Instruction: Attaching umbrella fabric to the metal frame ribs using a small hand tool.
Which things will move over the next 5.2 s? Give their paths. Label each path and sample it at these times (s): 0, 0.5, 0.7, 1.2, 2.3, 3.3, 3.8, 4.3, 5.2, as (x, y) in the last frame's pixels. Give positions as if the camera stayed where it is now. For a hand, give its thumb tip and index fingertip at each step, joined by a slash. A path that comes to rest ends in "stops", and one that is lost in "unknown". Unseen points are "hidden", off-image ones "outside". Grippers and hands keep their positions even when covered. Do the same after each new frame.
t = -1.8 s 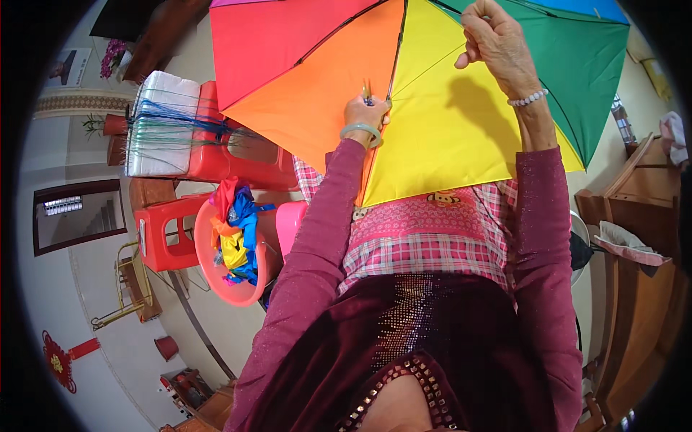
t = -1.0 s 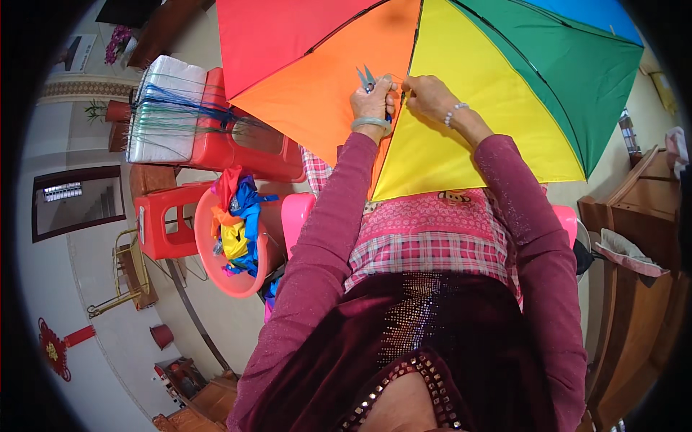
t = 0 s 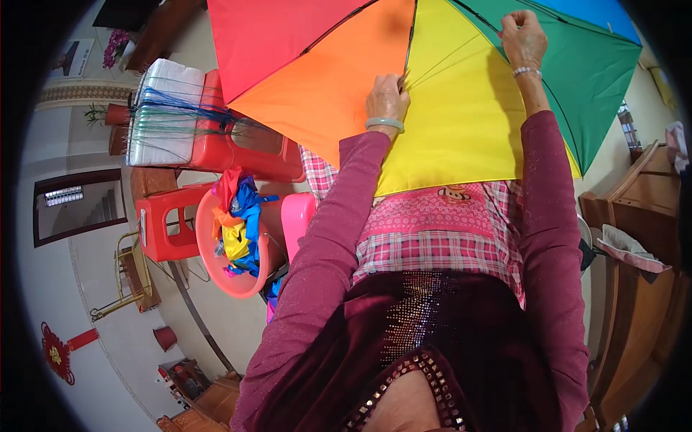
rainbow umbrella: (415, 65) (417, 64) (410, 66) (410, 68) (414, 70) (401, 75) (412, 67) (414, 31) (392, 67)
small thread snips: (370, 84) (369, 83) (363, 84) (375, 85) (380, 90) (377, 97) (395, 98) (386, 82) (396, 78)
needle with dark thread: (497, 32) (404, 81) (390, 83) (439, 43) (412, 82) (397, 89) (404, 83) (476, 17) hidden
left hand: (404, 92)/(394, 90) (388, 78)/(390, 85) (382, 80)/(382, 85) (392, 86)/(388, 92) (388, 95)/(383, 87) (376, 107)/(370, 103) (389, 102)/(386, 104) (388, 98)/(377, 96) (394, 87)/(383, 90)
right hand: (507, 16)/(509, 19) (414, 86)/(417, 87) (398, 93)/(397, 91) (455, 24)/(450, 23) (421, 78)/(419, 77) (400, 95)/(403, 95) (407, 90)/(410, 92) outside (587, 63)/(588, 65)

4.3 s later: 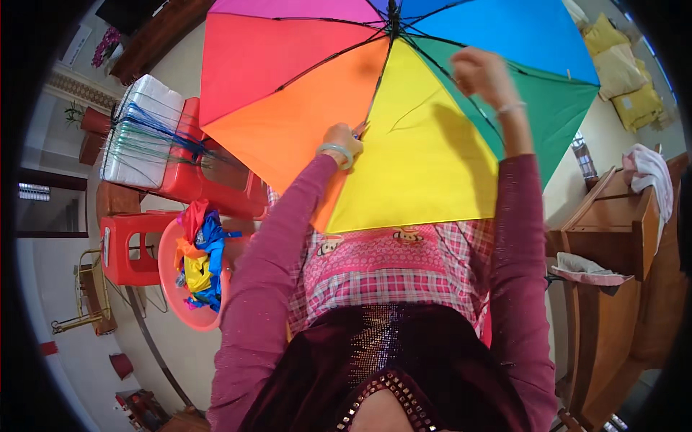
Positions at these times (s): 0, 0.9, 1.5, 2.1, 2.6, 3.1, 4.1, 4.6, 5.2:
rainbow umbrella: (389, 86) (365, 119) (362, 123) (386, 125) (400, 129) (410, 128) (396, 131) (412, 128) (415, 127)
small thread snips: (358, 132) (368, 129) (361, 130) (366, 132) (377, 132) (387, 131) (368, 132) (386, 137) (392, 135)
needle with dark thread: (446, 82) hidden hidden (396, 127) (406, 126) (408, 129) (404, 132) (418, 135) (454, 110)
left hand: (358, 146)/(349, 143) (365, 137)/(355, 139) (360, 141)/(354, 142) (375, 136)/(377, 142) (388, 136)/(389, 143) (399, 135)/(400, 140) (382, 134)/(383, 138) (397, 132)/(399, 135) (403, 132)/(405, 136)
right hand: (459, 63)/(454, 65) (540, 116)/(540, 117) (542, 74)/(540, 74) (398, 122)/(398, 120) (410, 124)/(409, 124) (414, 134)/(413, 134) (410, 132)/(406, 134) (425, 137)/(419, 139) (461, 111)/(459, 111)

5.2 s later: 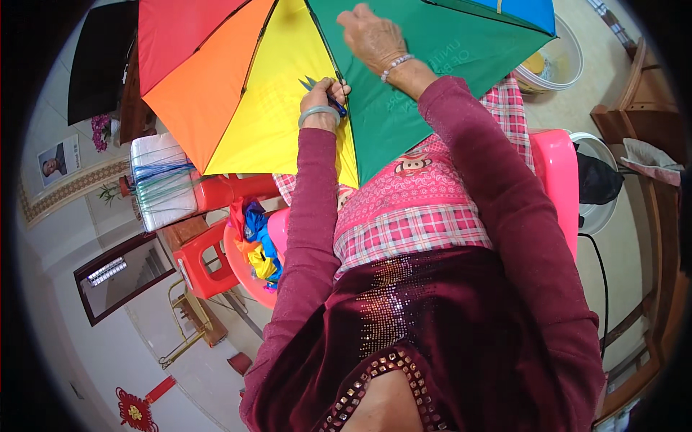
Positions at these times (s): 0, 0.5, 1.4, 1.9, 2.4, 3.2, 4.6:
rainbow umbrella: (337, 65) (339, 66) (317, 75) (294, 87) (291, 82) stops
small thread snips: (316, 90) (320, 85) (293, 91) (283, 105) (278, 104) (275, 110) (279, 105)
needle with dark thread: (342, 26) (347, 68) (319, 53) (274, 69) (300, 90) (297, 91) (296, 84)
left hand: (327, 79)/(333, 81) (331, 77)/(337, 79) (306, 87)/(313, 89) (297, 105)/(300, 111) (292, 102)/(297, 107) (288, 107)/(293, 108) (292, 97)/(298, 104)
right hand: (350, 22)/(353, 22) (355, 70)/(353, 75) (319, 55)/(323, 56) (273, 63)/(281, 70) (307, 88)/(308, 88) (303, 96)/(305, 91) (299, 78)/(307, 78)

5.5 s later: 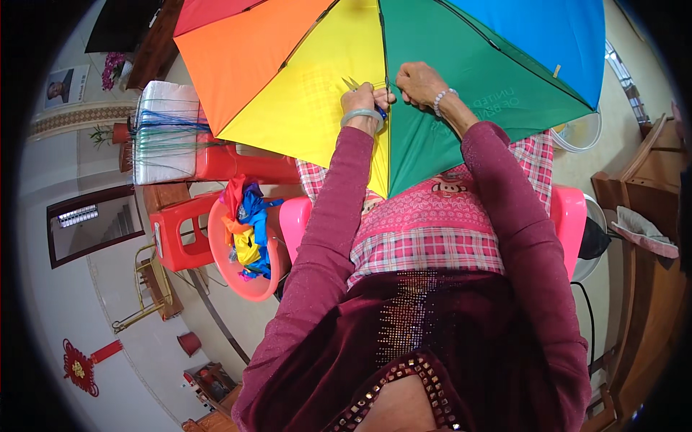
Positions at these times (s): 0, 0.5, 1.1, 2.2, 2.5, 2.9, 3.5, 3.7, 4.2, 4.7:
rainbow umbrella: (387, 67) (389, 69) (377, 75) (357, 69) stops
small thread snips: (356, 87) (365, 84) (356, 85) (356, 93) (322, 92) (327, 89) (355, 87) (358, 87) (320, 89) (333, 87)
needle with dark thread: (396, 82) (399, 84) (386, 86) (362, 31) (363, 87) (354, 87) (418, 39) (402, 20) (352, 86) (378, 43)
left hand: (369, 86)/(374, 89) (381, 83)/(384, 88) (372, 86)/(374, 93) (357, 91)/(351, 90) (342, 85)/(343, 88) (343, 84)/(345, 87) (359, 96)/(347, 97) (363, 92)/(353, 89) (338, 81)/(342, 87) (347, 87)/(350, 94)
right hand: (400, 78)/(403, 87) (404, 80)/(407, 90) (391, 86)/(392, 95) outside/(368, 5) (380, 87)/(375, 83) (365, 95)/(363, 91) (421, 27)/(427, 25) outside/(420, 1) (362, 93)/(361, 91) (384, 30)/(382, 31)

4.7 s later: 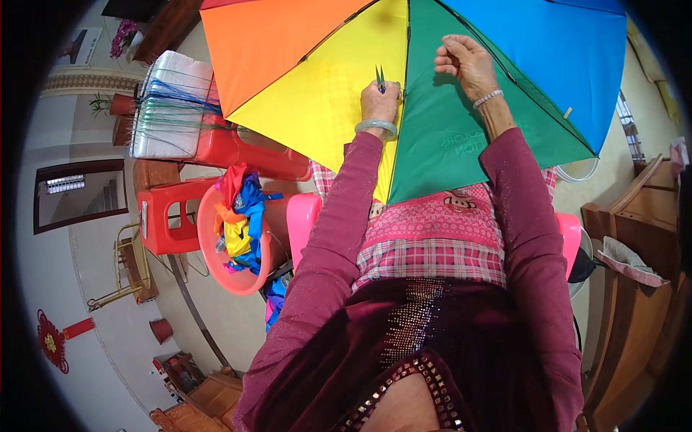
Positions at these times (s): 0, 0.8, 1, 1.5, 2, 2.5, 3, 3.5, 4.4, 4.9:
rainbow umbrella: (409, 73) (406, 73) (402, 75) (418, 72) (414, 64) (422, 28) (420, 5) (404, 18) (430, 88) (437, 91)
small thread snips: (381, 83) (392, 92) (386, 100) (412, 98) (408, 93) (366, 67) (342, 51) (415, 87) (423, 92) (422, 100)
needle with dark thread: (438, 52) (450, 64) (401, 89) (417, 87) (414, 81) hidden hidden hidden (456, 89) (453, 91)
left hand: (395, 86)/(395, 93) (388, 103)/(381, 101) (382, 111)/(377, 107) (398, 99)/(395, 101) (400, 92)/(394, 95) (351, 82)/(342, 78) (337, 56)/(331, 61) (413, 101)/(401, 97) (427, 105)/(418, 106) (433, 105)/(435, 109)
right hand: (448, 42)/(443, 42) (462, 51)/(457, 49) (411, 89)/(411, 87) (425, 90)/(425, 90) (421, 86)/(424, 87) outside (630, 69)/(630, 69) (590, 55)/(589, 59) (458, 84)/(456, 89) (456, 92)/(457, 92)

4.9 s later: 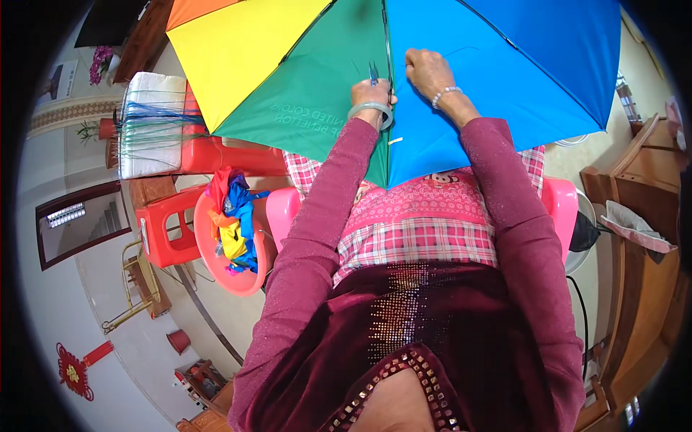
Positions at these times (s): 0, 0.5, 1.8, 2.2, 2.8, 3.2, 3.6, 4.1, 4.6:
rainbow umbrella: (389, 65) (393, 67) (408, 68) (408, 64) (409, 67) (404, 65) (390, 64) (380, 70) (376, 74)
small thread snips: (374, 78) (375, 77) (382, 74) (385, 72) (379, 74) (380, 71) (370, 71) (360, 79) (353, 82)
needle with dark thread: (407, 63) (402, 71) (416, 71) (410, 67) (412, 69) (407, 68) (415, 21) (392, 75) (380, 78)
left hand: (387, 81)/(389, 85) (392, 79)/(393, 84) (397, 75)/(399, 81) (403, 73)/(405, 79) (397, 76)/(397, 80) (398, 74)/(400, 79) (386, 72)/(385, 80) (376, 83)/(376, 88) (372, 84)/(372, 90)
right hand: (409, 63)/(411, 63) (413, 75)/(412, 75) (422, 72)/(421, 79) (415, 67)/(418, 69) (420, 71)/(416, 73) (411, 64)/(414, 67) (417, 18)/(414, 23) (399, 78)/(403, 75) (386, 81)/(388, 80)

